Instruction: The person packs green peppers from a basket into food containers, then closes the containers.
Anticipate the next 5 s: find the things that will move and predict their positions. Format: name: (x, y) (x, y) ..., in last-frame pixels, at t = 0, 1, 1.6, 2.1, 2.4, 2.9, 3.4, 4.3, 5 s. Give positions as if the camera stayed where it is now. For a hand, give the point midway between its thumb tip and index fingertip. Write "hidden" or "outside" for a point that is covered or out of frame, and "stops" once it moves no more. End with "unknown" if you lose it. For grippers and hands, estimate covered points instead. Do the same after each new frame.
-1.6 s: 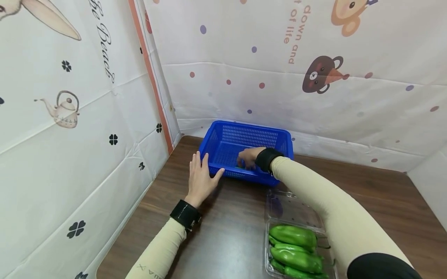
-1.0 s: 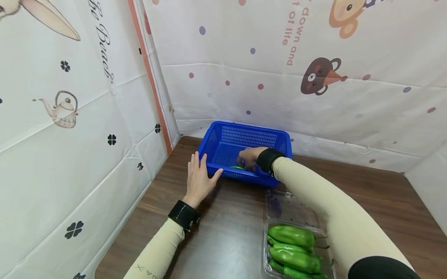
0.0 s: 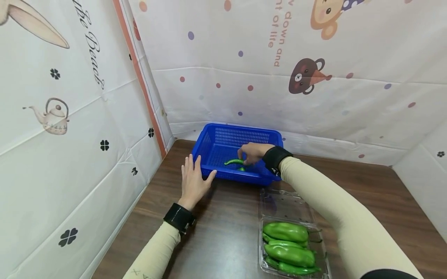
pair of slim green peppers: (238, 164) (247, 162) (256, 155) (270, 159) (279, 168) (291, 186) (296, 197) (293, 231) (294, 233)
left hand: (208, 164) (221, 168) (233, 177) (255, 200) (271, 227) (273, 245) stops
right hand: (243, 164) (249, 159) (259, 149) (274, 153) (283, 160) (298, 179) (305, 191) (303, 231) (307, 239)

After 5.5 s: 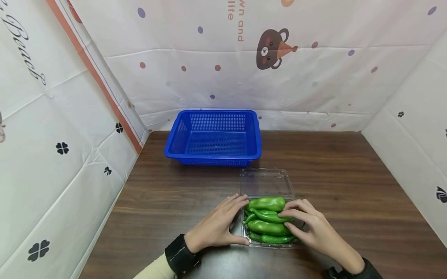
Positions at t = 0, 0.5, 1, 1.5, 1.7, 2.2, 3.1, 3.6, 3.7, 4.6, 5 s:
clear plastic clamshell container: (269, 208) (269, 208) (269, 208) (269, 208) (270, 208) (270, 210) (270, 213) (271, 212) (271, 212) (272, 219) (273, 219)
left hand: (251, 224) (250, 223) (243, 198) (240, 188) (243, 189) (242, 192) (245, 199) (244, 201) (244, 200) (242, 200) (238, 204)
right hand: (285, 223) (282, 221) (287, 214) (299, 186) (296, 187) (295, 191) (296, 194) (297, 196) (298, 197) (303, 204) (302, 206)

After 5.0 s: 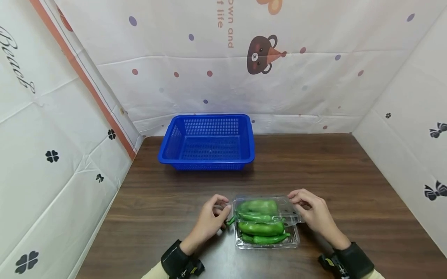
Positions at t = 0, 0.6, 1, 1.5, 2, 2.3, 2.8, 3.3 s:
pair of slim green peppers: (254, 218) (258, 219) (262, 226) stops
left hand: (231, 207) (234, 224) (236, 214) (240, 222) (240, 233) (239, 235) (240, 243) (239, 244)
right hand: (295, 207) (296, 207) (297, 204) (300, 214) (301, 230) (300, 253) (297, 259) (294, 258)

